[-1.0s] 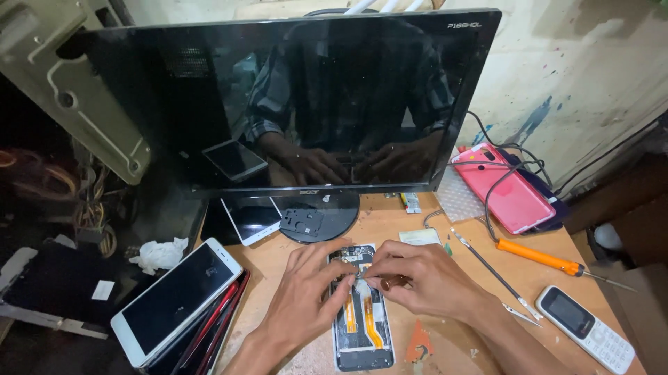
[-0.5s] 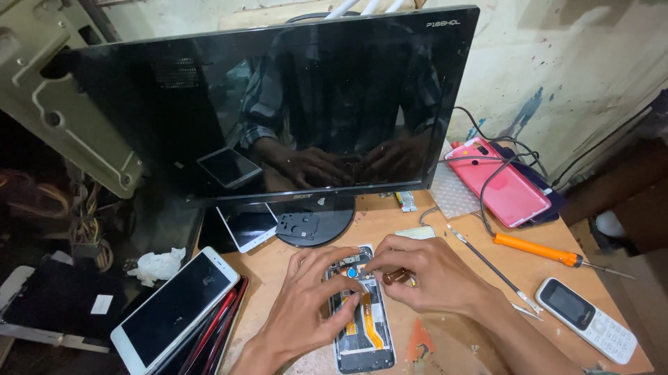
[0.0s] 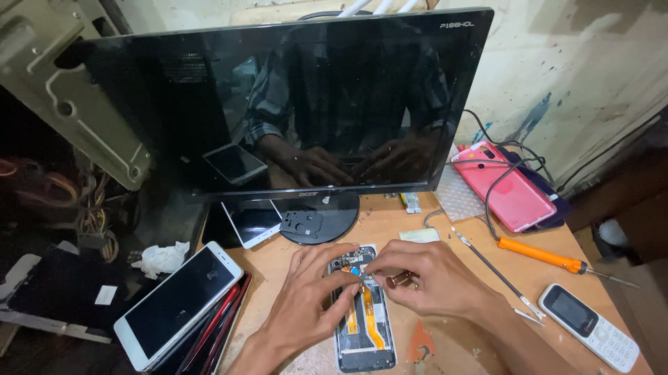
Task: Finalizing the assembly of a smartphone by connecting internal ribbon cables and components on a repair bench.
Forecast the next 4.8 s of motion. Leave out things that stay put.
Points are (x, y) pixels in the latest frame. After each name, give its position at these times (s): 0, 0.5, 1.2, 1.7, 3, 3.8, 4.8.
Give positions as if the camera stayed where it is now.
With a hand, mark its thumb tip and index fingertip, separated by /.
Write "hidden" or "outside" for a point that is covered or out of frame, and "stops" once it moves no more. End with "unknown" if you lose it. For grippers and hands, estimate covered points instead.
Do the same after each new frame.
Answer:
small red-brown screwdriver: (400, 279) (389, 285) (387, 289) hidden hidden hidden hidden
left hand: (357, 289)/(363, 281) (356, 286)/(354, 275) (354, 288)/(352, 280) (350, 291)/(354, 279) (351, 293)/(356, 278) (346, 289)/(348, 278) (325, 293)/(325, 271)

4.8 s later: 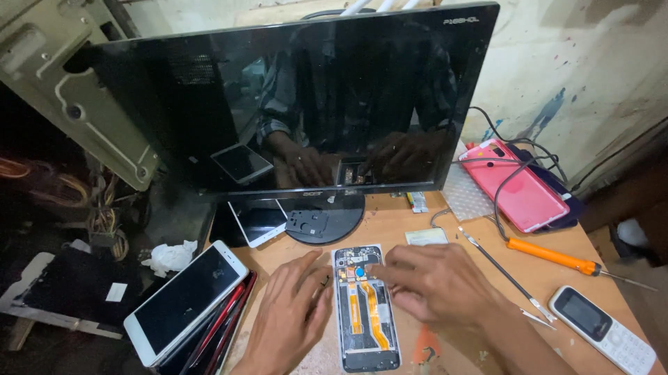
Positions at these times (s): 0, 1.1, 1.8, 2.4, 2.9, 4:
small red-brown screwdriver: hidden (409, 277) (395, 294) stops
stack of phones topped by a white smartphone: (193, 306) (193, 306) (193, 306) (205, 309) (210, 312) (225, 302)
left hand: (329, 294)/(330, 271) (325, 291)/(328, 276) (309, 341)/(313, 311) (243, 312)/(204, 252) (232, 318)/(196, 253) (260, 327)/(225, 263)
right hand: (393, 283)/(372, 272) (395, 283)/(402, 247) (414, 312)/(409, 282) (416, 315)/(409, 281) (416, 312)/(410, 279) (410, 312)/(406, 279)

